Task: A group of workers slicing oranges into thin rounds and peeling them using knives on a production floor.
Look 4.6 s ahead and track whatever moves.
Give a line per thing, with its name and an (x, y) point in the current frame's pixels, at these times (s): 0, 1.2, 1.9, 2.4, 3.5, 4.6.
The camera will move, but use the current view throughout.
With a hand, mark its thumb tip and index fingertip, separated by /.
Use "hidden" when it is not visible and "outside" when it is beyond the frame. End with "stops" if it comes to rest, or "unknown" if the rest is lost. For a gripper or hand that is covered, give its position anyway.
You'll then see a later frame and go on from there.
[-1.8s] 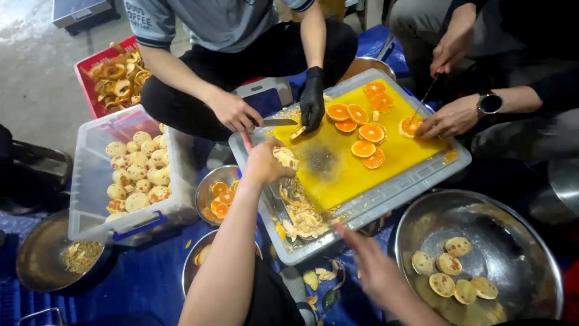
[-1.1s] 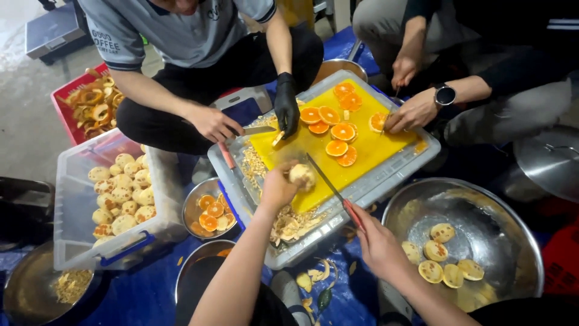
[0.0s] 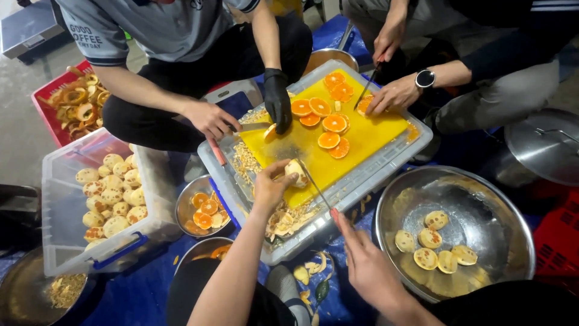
red-handled kitchen knife: (323, 199) (321, 197) (313, 194) (313, 196) stops
right hand: (346, 248)/(338, 209) (339, 244)/(336, 208) (331, 238)/(324, 199) (332, 242)/(327, 206) (334, 249)/(330, 212) (329, 248)/(321, 207)

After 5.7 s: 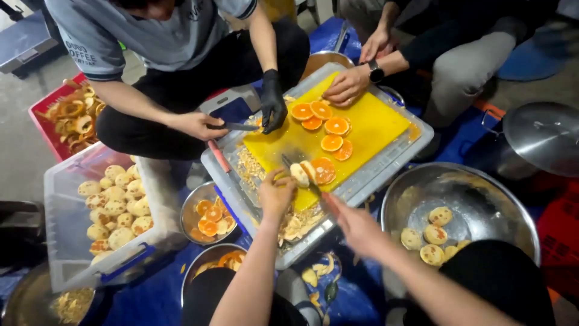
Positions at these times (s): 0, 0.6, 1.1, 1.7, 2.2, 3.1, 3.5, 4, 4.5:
red-handled kitchen knife: (313, 186) (312, 178) (328, 185) (323, 194) (325, 195) (310, 214) (311, 217) (312, 206) (314, 205)
round orange slice: hidden (271, 175) (258, 165) (248, 171) (248, 171) (252, 189) stops
left hand: (303, 184)/(289, 169) (276, 186)/(263, 163) (263, 177)/(257, 151) (253, 182)/(247, 159) (249, 186)/(246, 157) (253, 198)/(255, 176) (250, 196)/(251, 175) (250, 197)/(247, 176) (249, 200)/(254, 176)
right hand: (332, 223)/(322, 190) (333, 210)/(322, 186) (366, 206)/(357, 187) (360, 213)/(351, 196) (360, 214)/(352, 195) (344, 233)/(332, 221) (347, 233)/(334, 218) (348, 229)/(336, 216) (351, 229)/(341, 210)

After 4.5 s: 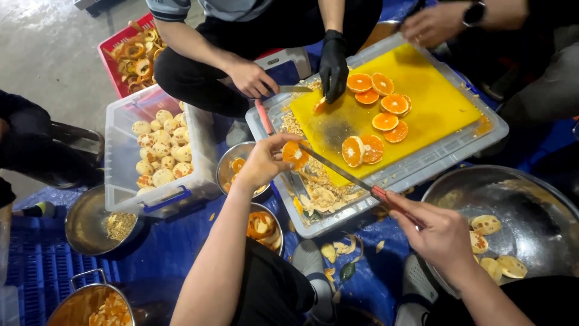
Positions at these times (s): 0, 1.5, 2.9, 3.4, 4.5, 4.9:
red-handled kitchen knife: (360, 183) (372, 182) (375, 170) (373, 174) (384, 167) (382, 168)
round orange slice: (295, 154) (302, 161) (304, 149) (304, 150) (303, 143) (303, 143)
left hand: (294, 164)/(304, 141) (300, 166)/(313, 146) (302, 150)/(304, 133) (299, 156)/(308, 138) (301, 146)/(301, 131) (303, 147)/(301, 133)
right hand: (395, 215)/(390, 193) (413, 208)/(401, 191) (414, 195)/(407, 174) (411, 197)/(403, 177) (422, 193)/(417, 171) (419, 194)/(414, 172)

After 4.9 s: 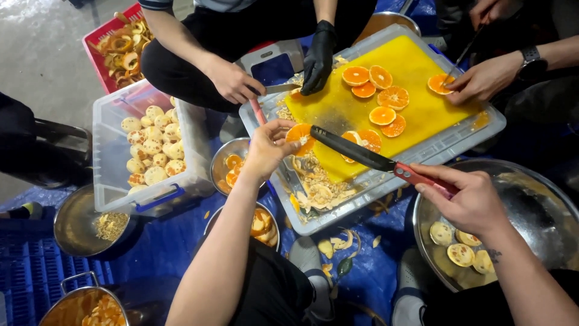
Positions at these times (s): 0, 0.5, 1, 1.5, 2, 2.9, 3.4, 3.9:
red-handled kitchen knife: (381, 163) (379, 171) (380, 167) (379, 168) (382, 161) (387, 163) (388, 176) (392, 170)
round orange slice: (300, 139) (300, 147) (296, 140) (296, 138) (299, 137) (298, 139) (300, 155) (298, 150)
left hand: (301, 143)/(298, 128) (301, 149)/(304, 139) (295, 142)/(294, 130) (300, 138)/(294, 127) (300, 139)/(296, 127) (300, 141)/(298, 129) (302, 156)/(307, 143) (298, 149)/(300, 138)
right hand: (419, 189)/(414, 167) (418, 193)/(410, 172) (422, 187)/(410, 170) (420, 189)/(410, 170) (420, 186)/(415, 167) (429, 189)/(422, 167) (431, 196)/(422, 174) (433, 194)/(426, 171)

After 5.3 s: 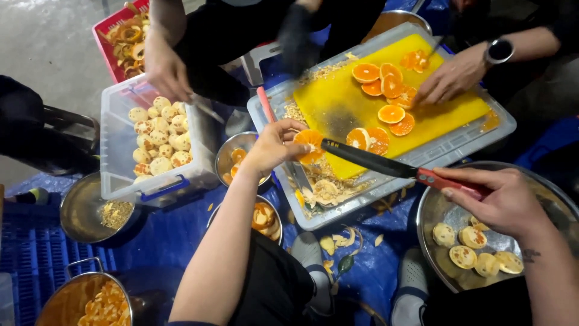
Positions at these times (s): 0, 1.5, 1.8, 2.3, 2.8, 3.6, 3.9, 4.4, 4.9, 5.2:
red-handled kitchen knife: (404, 171) (395, 183) (394, 183) (394, 187) (394, 187) (390, 187) (390, 183) (386, 176) (388, 178) (393, 174)
round orange slice: (308, 146) (332, 147) (330, 147) (334, 148) (318, 129) (313, 118) (311, 116) (318, 127) (325, 149) (327, 152)
left hand: (311, 144)/(309, 135) (329, 155)/(331, 139) (331, 152)/(332, 143) (329, 154)/(334, 140) (320, 130)/(320, 121) (310, 125)/(312, 104) (307, 129)/(314, 96) (308, 135)/(317, 113) (302, 146)/(310, 133) (330, 159)/(319, 140)
right hand: (445, 195)/(437, 171) (432, 206)/(422, 189) (428, 209)/(421, 190) (428, 207)/(421, 194) (430, 204)/(420, 195) (429, 218)/(418, 196) (427, 212)/(422, 192) (426, 204)/(421, 187) (426, 207)/(421, 186) (428, 203)/(425, 182)

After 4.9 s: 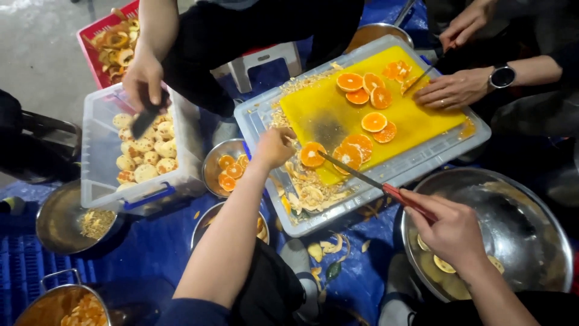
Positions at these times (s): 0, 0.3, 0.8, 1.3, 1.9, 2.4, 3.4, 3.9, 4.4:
red-handled kitchen knife: (373, 183) (378, 178) (370, 184) (358, 181) (353, 183) (352, 182) (396, 195) (403, 186) (401, 162)
round orange slice: (312, 155) (314, 157) (303, 160) (277, 166) (272, 168) (275, 164) hidden hidden (314, 136)
left hand: (289, 152)/(297, 139) (317, 165)/(306, 146) (300, 162)/(303, 157) (276, 167)/(280, 164) (270, 169)/(272, 162) (272, 169)/(273, 159) (354, 140)/(348, 132) (348, 150)/(336, 147) (311, 152)/(304, 145)
right hand: (410, 210)/(404, 191) (412, 207)/(408, 187) (411, 209)/(404, 187) (395, 203)/(391, 187) (388, 206)/(384, 190) (388, 207)/(382, 190) (438, 215)/(428, 199) (442, 202)/(432, 184) (440, 181)/(433, 165)

